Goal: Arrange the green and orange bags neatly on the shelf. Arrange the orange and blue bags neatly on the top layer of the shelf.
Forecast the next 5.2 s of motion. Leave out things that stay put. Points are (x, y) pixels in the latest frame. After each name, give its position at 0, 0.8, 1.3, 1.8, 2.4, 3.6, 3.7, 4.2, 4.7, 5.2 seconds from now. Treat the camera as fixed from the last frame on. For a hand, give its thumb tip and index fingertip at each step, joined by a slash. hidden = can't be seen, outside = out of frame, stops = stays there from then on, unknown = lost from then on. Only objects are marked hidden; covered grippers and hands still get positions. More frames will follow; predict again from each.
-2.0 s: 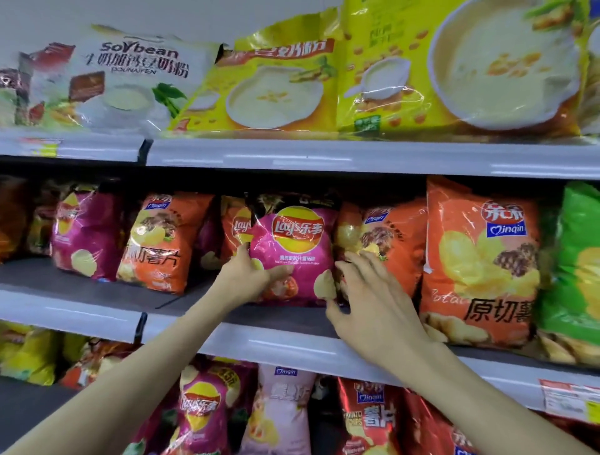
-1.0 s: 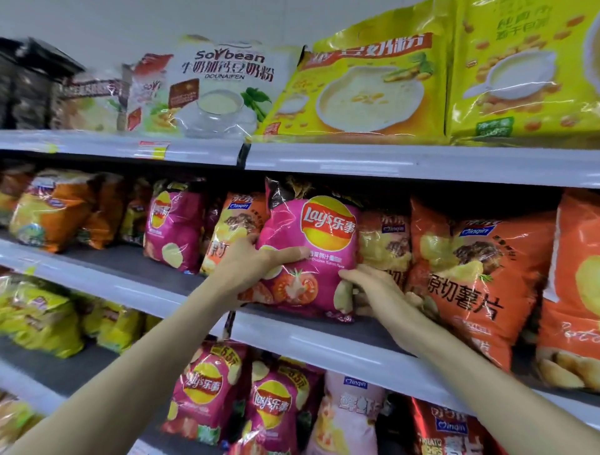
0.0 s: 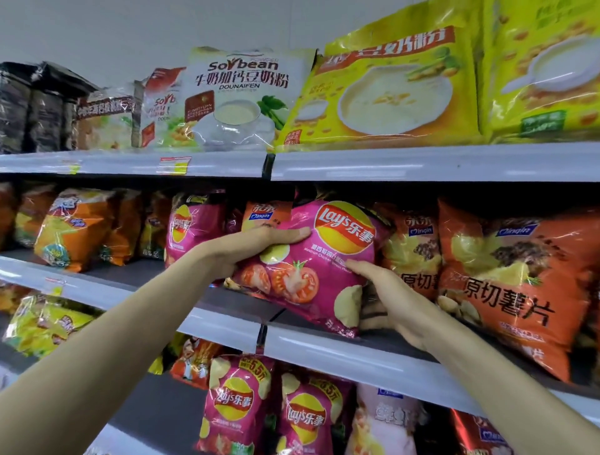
pink Lay's chip bag: (314, 265) (187, 288) (154, 268) (241, 252) (263, 249) (257, 247) (257, 247) hidden hidden hidden
orange Qinqin chip bag: (265, 216) (272, 226) (269, 248) (390, 266) (401, 264) (417, 262) (417, 262) (417, 262) hidden hidden
left hand: (314, 234)/(311, 246) (194, 284)/(200, 281) (139, 259)/(147, 273) (243, 236)/(247, 244) (266, 247)/(236, 230) (287, 286)/(282, 255) (334, 300)/(328, 271) outside unknown
right hand: (344, 259)/(342, 271) (270, 258)/(300, 259) (253, 255)/(290, 256) (383, 282)/(406, 277) (403, 272)/(452, 244) (430, 317)/(443, 275) (456, 323)/(468, 281) outside unknown

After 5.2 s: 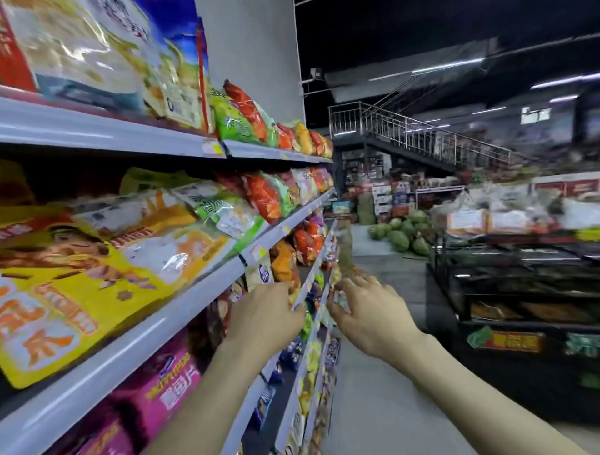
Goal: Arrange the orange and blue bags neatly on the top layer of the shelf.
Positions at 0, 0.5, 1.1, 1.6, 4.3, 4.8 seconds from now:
orange-red Oishi tomato chip bag: (246, 109) (246, 109) hidden hidden hidden (286, 83)
left hand: (301, 304)/(291, 302) (374, 295)/(367, 290) (357, 262)/(352, 258) (327, 231)/(321, 230) unknown
right hand: (330, 300)/(340, 295) (387, 295)/(388, 292) (369, 258)/(368, 256) (335, 224)/(334, 224) (275, 139)/(274, 135) (275, 138)/(263, 132)

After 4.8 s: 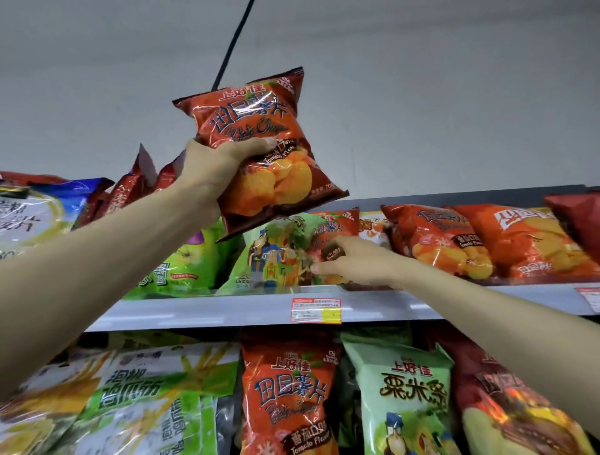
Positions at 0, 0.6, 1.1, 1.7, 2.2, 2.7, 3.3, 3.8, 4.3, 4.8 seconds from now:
orange-red Oishi tomato chip bag: (261, 150) (361, 236) stops
light green corn stick bag: (277, 255) (272, 237) stops
orange-red Oishi tomato chip bag: (439, 242) (439, 242) (439, 242) (439, 242) (439, 242) (447, 240) (471, 217) (441, 155) (484, 161) (545, 203)
orange chip bag with white lettering: (527, 242) (527, 242) (527, 242) (527, 242) (527, 242) (522, 240) (518, 237) (514, 242) (440, 257) (427, 241)
left hand: (278, 143)/(245, 142) (381, 226)/(318, 202) (371, 244)/(331, 207) (422, 275)/(402, 260) (467, 245)/(440, 247) (468, 230)/(438, 241) (506, 207)/(443, 206) (469, 142)/(418, 143) (508, 148)/(451, 153) (567, 190)/(503, 191)
right hand: (307, 266)/(320, 251) (452, 256)/(445, 235) (463, 272)/(466, 269) (529, 276)/(537, 266) (582, 247)/(578, 233) (545, 240)/(551, 241) (542, 254)/(556, 245) (530, 241)/(521, 245) (486, 254)/(468, 256) outside/(599, 234)

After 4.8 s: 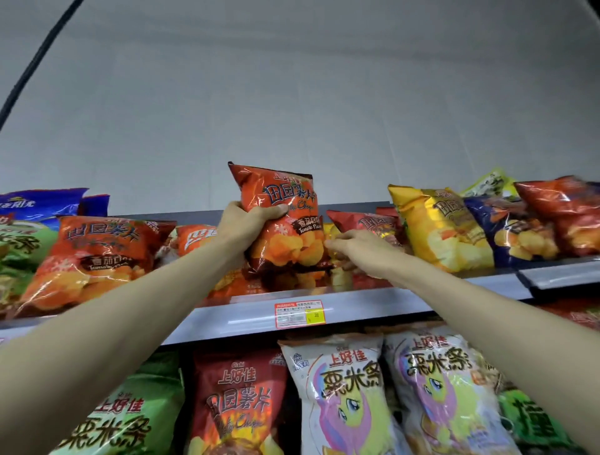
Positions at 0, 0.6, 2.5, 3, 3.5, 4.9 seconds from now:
orange-red Oishi tomato chip bag: (281, 220) (300, 243) (282, 241) stops
dark red Oishi chip bag: (370, 235) (370, 235) (381, 246) (381, 245) (381, 245) (405, 174)
yellow Oishi chip bag: (441, 228) (441, 228) (438, 230) (438, 227) (459, 214) (374, 267)
left hand: (292, 209)/(263, 208) (304, 257)/(278, 238) (405, 246)/(387, 257) unknown
right hand: (321, 240)/(328, 249) (315, 269)/(342, 236) (456, 235)/(459, 230) (456, 235)/(461, 218) (477, 233)/(488, 198) (408, 248)/(415, 258)

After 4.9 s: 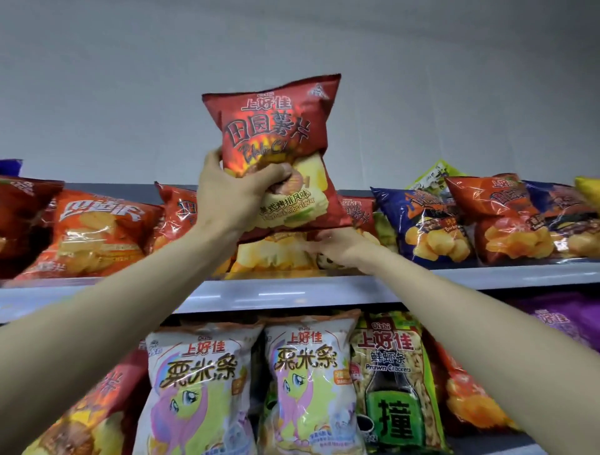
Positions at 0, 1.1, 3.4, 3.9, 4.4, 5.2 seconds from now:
dark red Oishi chip bag: (278, 158) (339, 229) (317, 231) stops
yellow Oishi chip bag: (274, 255) (258, 226) (258, 226) (258, 226) (258, 226) hidden
blue Oishi barbecue chip bag: (424, 227) (424, 227) hidden (455, 139) (487, 187) (495, 214)
orange-red Oishi tomato chip bag: (502, 218) (502, 218) (469, 216) (414, 234) (403, 224) (403, 224)
left hand: (289, 169)/(242, 153) (376, 217)/(321, 190) unknown
right hand: (301, 239)/(311, 249) (489, 270)/(476, 244) (502, 242)/(494, 232) (456, 238)/(443, 235) (577, 247)/(562, 228) outside

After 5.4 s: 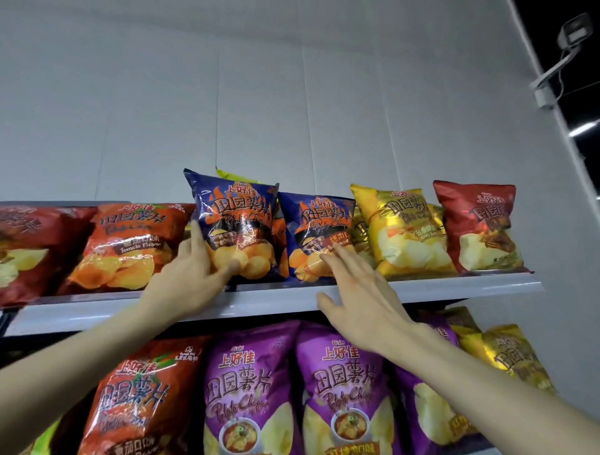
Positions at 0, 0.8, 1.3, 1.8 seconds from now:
blue Oishi barbecue chip bag: (236, 225) (237, 226) (264, 227) (258, 233)
left hand: (240, 258)/(197, 217) (229, 278)/(202, 225) (274, 228)/(226, 189) (259, 241)/(212, 209)
right hand: (319, 290)/(323, 247) (330, 292)/(336, 252) (347, 289)/(341, 250) (350, 285)/(348, 244)

